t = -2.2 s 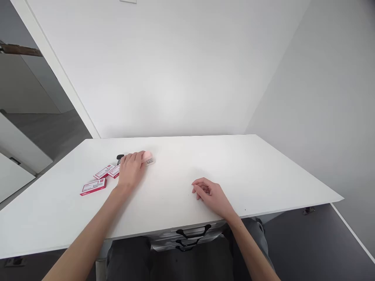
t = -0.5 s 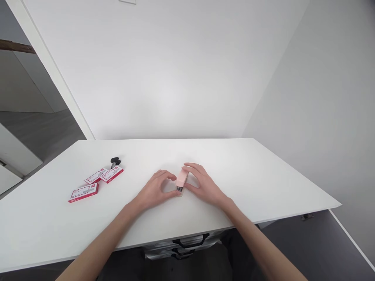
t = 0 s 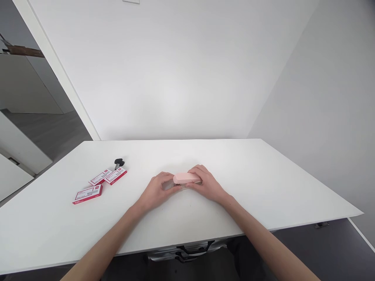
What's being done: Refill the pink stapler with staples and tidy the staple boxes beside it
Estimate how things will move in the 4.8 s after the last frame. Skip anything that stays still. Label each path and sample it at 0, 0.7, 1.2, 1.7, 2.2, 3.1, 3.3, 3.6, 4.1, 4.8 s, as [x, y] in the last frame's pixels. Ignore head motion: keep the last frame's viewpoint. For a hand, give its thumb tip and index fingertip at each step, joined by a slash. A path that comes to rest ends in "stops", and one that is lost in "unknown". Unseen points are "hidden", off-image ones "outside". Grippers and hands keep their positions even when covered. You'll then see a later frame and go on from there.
pink stapler: [186, 180] [183, 179] [184, 180] [184, 182] [183, 183] [184, 189] [186, 190] stops
red and white staple box: [115, 176] [115, 176] [115, 176] [115, 176] [115, 176] [115, 176] [115, 176] [115, 176] [115, 176] [147, 173]
left hand: [181, 186]/[182, 184] [182, 187]/[178, 190] [187, 189]/[184, 191] [186, 190]/[185, 189] [187, 190]/[185, 189] [181, 193]/[178, 184] [178, 195]/[177, 181] [161, 181]/[163, 172] [145, 176]/[129, 166] [153, 175]/[151, 166]
right hand: [187, 184]/[187, 179] [187, 183]/[186, 181] [189, 178]/[186, 176] [189, 180]/[187, 177] [187, 183]/[186, 178] [201, 172]/[193, 173] [204, 169]/[197, 173] [207, 167]/[203, 172] [210, 171]/[220, 178] [209, 173]/[219, 179]

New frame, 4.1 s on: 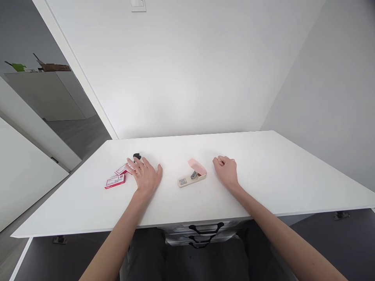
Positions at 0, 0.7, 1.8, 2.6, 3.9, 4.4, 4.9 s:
red and white staple box: [115, 180] [115, 180] [115, 180] [114, 182] [155, 190] stops
red and white staple box: [131, 168] [160, 163] [154, 164] [139, 174] stops
left hand: [159, 166]/[145, 157] [166, 165]/[164, 157] [160, 164]/[155, 159] [120, 185]/[114, 177] [155, 195]/[153, 186] [188, 175]/[187, 173] [194, 175]/[190, 176]
right hand: [217, 160]/[226, 166] [216, 162]/[225, 167] [212, 164]/[222, 168] [210, 166]/[220, 169] [197, 176]/[194, 170] [197, 176]/[195, 172] [199, 173]/[197, 171]

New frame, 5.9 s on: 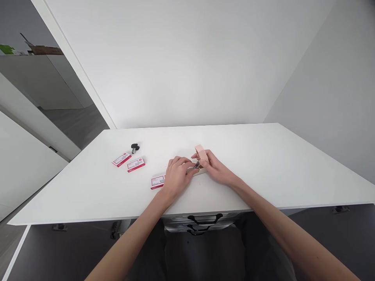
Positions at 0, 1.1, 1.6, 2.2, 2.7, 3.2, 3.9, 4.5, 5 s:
pink stapler: [199, 162] [197, 164] [197, 164] [189, 170] stops
red and white staple box: [159, 181] [159, 181] [159, 181] [158, 183] [171, 187] [166, 190] [169, 184] [167, 188] [163, 184]
left hand: [196, 169]/[196, 168] [195, 170]/[196, 170] [192, 171]/[191, 168] [162, 186]/[160, 179] [175, 194]/[174, 182] [173, 195]/[171, 183] [164, 187]/[166, 177] [160, 190]/[169, 181] [161, 189]/[170, 183]
right hand: [201, 160]/[196, 157] [199, 164]/[195, 162] [198, 166]/[195, 158] [211, 153]/[206, 147] [192, 198]/[187, 187] [187, 199]/[183, 186] [184, 186]/[183, 180] [186, 191]/[175, 193] [177, 185]/[164, 185]

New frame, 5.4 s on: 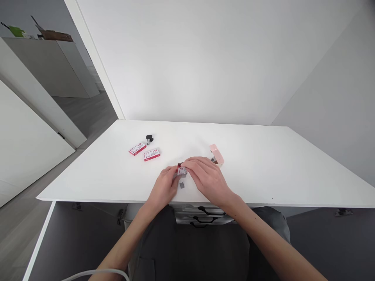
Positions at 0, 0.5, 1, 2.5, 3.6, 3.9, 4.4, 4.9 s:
red and white staple box: [182, 169] [199, 165] [196, 172] [152, 163] [147, 161] stops
small strip of metal staples: [182, 185] [182, 185] [182, 185] [182, 185] [182, 177] [185, 170] [194, 163] [211, 158]
left hand: [179, 175]/[183, 176] [185, 177]/[187, 170] [187, 179]/[189, 180] [148, 164]/[145, 161] [185, 176]/[178, 179] [187, 170]/[184, 173] [196, 164]/[195, 161] [211, 158]/[211, 157]
right hand: [193, 168]/[180, 169] [211, 165]/[212, 162] [209, 171]/[209, 165] [236, 168]/[233, 167] stops

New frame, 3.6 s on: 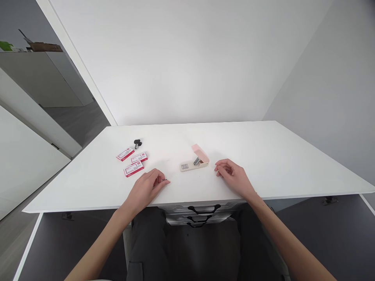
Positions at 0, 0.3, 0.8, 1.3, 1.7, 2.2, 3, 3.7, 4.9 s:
small strip of metal staples: [168, 181] [170, 174] [178, 166] [195, 159] [197, 159] [198, 160] hidden hidden hidden
left hand: [168, 180]/[163, 184] [170, 174]/[169, 177] [179, 167]/[180, 164] [195, 160]/[195, 159] [196, 160]/[197, 159] [197, 161]/[197, 160] [197, 165]/[195, 165] [194, 162]/[191, 153] [187, 169]/[196, 154]

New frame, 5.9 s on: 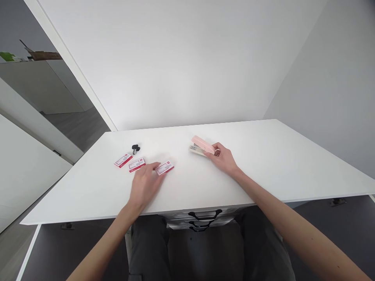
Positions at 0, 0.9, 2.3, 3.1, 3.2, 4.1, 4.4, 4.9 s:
pink stapler: [202, 147] [209, 145] [209, 149] stops
red and white staple box: [165, 168] [196, 151] [200, 155] stops
red and white staple box: [137, 164] [137, 164] [137, 164] [137, 164] [137, 164] [166, 162] [168, 160] [196, 151]
left hand: [163, 174]/[160, 166] [199, 155]/[195, 150] [202, 161]/[199, 152] [180, 161]/[179, 154] [164, 160]/[163, 153] [169, 166]/[166, 159] [172, 165]/[165, 154] [198, 157]/[194, 144]
right hand: [205, 153]/[211, 153] [208, 150]/[214, 150] [210, 148]/[212, 158] [221, 145]/[216, 153] stops

